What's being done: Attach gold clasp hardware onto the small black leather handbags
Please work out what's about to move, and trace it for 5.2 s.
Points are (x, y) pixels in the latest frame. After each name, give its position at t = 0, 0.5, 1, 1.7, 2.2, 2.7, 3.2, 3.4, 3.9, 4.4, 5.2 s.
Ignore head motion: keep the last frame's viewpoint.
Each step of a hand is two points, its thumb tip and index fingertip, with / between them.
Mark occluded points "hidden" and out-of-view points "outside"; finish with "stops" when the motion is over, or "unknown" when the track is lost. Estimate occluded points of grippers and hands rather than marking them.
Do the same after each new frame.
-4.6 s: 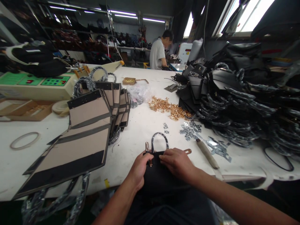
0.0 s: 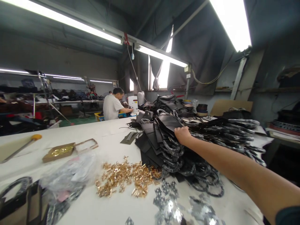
stack of black handbag panels: (168, 124) (169, 118) (188, 160) (204, 184) outside hidden hidden hidden hidden hidden hidden
right hand: (177, 137)/(177, 132) (181, 118)/(181, 113) (224, 189)/(202, 176) outside/(221, 206) outside/(238, 168) unknown

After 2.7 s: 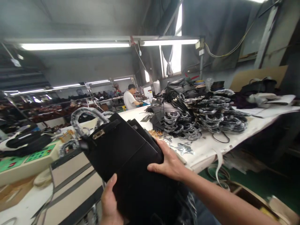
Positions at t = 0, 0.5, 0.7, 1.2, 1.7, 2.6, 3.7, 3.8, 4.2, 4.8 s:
stack of black handbag panels: (134, 170) (140, 170) (143, 169) (150, 201) (163, 223) (144, 180) (144, 177) (144, 177) (147, 180) (147, 184)
small gold clasp: hidden hidden hidden hidden hidden hidden (155, 141) (154, 146) (160, 157) (160, 155)
left hand: (114, 173)/(126, 166) (127, 172)/(122, 161) (131, 180)/(124, 163) (131, 214)/(126, 201) outside/(149, 215) unknown
right hand: (148, 168)/(153, 139) (167, 200)/(161, 171) (167, 197)/(166, 175) (176, 207)/(180, 185) outside/(179, 204) (157, 171)/(158, 158) (156, 142)/(156, 143) (156, 147)/(156, 148) (164, 155)/(161, 153) (161, 154)/(162, 157)

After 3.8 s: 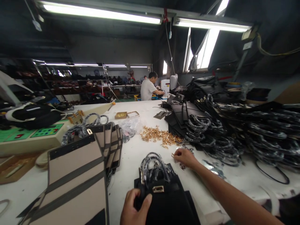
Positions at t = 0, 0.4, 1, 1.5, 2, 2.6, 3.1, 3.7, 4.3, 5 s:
stack of black handbag panels: (164, 207) (169, 217) (167, 220) outside outside outside outside outside outside outside
small gold clasp: (173, 155) (182, 174) (181, 171) (188, 166) (154, 201) (157, 207) (157, 209) (158, 209) (158, 210) (151, 206)
left hand: (148, 194)/(143, 199) (149, 191)/(143, 199) (136, 194)/(134, 189) (132, 197)/(134, 188) (139, 204)/(135, 192) (144, 214)/(138, 195) (143, 211)/(147, 209) (151, 220)/(151, 213) (149, 209)/(150, 206) (148, 205)/(148, 203)
right hand: (176, 157)/(176, 159) (188, 175)/(183, 169) (183, 171)/(184, 175) (187, 170)/(184, 167) (154, 207)/(154, 202) (155, 214)/(157, 212) (155, 216)/(160, 215) (157, 217)/(159, 216) (157, 214)/(155, 213) (152, 203)/(158, 207)

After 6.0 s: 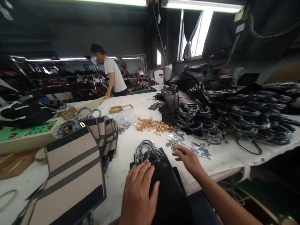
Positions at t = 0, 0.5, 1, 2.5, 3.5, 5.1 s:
stack of black handbag panels: (158, 187) (159, 194) (160, 189) (161, 194) (161, 194) (154, 189)
small gold clasp: (173, 149) (164, 183) hidden (168, 166) hidden hidden
left hand: (154, 182)/(156, 169) (154, 170)/(155, 172) (162, 160)/(159, 144) (161, 167)/(158, 163) (162, 168)/(163, 165) unknown
right hand: (175, 150)/(172, 151) (169, 185)/(169, 184) (158, 172)/(151, 170) (173, 170)/(171, 171) (172, 172)/(166, 171) (155, 132)/(155, 133)

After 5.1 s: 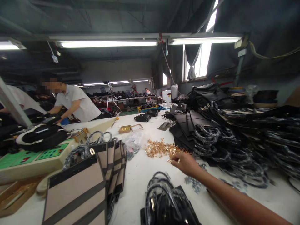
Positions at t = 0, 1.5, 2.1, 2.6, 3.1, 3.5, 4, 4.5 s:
small gold clasp: (170, 161) hidden hidden outside outside outside outside outside

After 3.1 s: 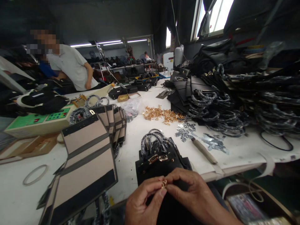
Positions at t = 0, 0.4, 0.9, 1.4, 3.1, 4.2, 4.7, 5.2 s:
small gold clasp: (165, 184) (165, 188) (166, 190) (172, 195) hidden hidden hidden hidden
left hand: (163, 189)/(164, 188) (165, 194)/(165, 194) (166, 196)/(165, 197) (168, 203)/(171, 203) unknown
right hand: (167, 185)/(166, 188) (169, 192)/(168, 197) (171, 191)/(168, 192) (175, 201)/(170, 200) unknown

